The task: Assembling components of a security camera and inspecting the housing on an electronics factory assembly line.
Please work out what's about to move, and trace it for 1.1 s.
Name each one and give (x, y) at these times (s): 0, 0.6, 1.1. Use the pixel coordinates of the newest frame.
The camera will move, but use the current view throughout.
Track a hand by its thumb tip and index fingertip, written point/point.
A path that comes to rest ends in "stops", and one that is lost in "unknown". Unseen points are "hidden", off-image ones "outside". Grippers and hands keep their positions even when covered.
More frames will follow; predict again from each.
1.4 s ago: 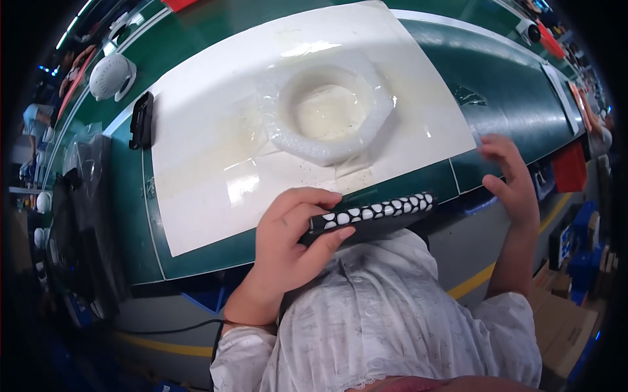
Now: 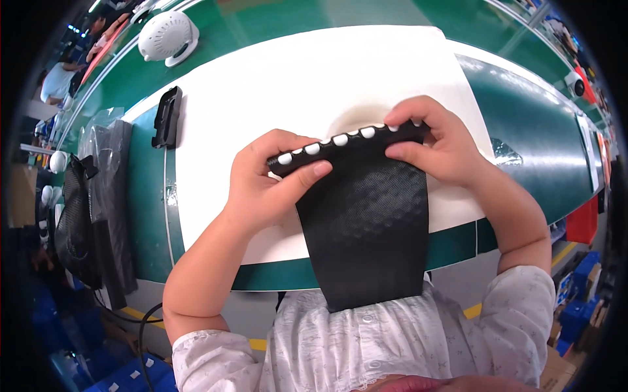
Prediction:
left hand: (325, 173)/(313, 146) (327, 173)/(325, 158) (329, 172)/(325, 157)

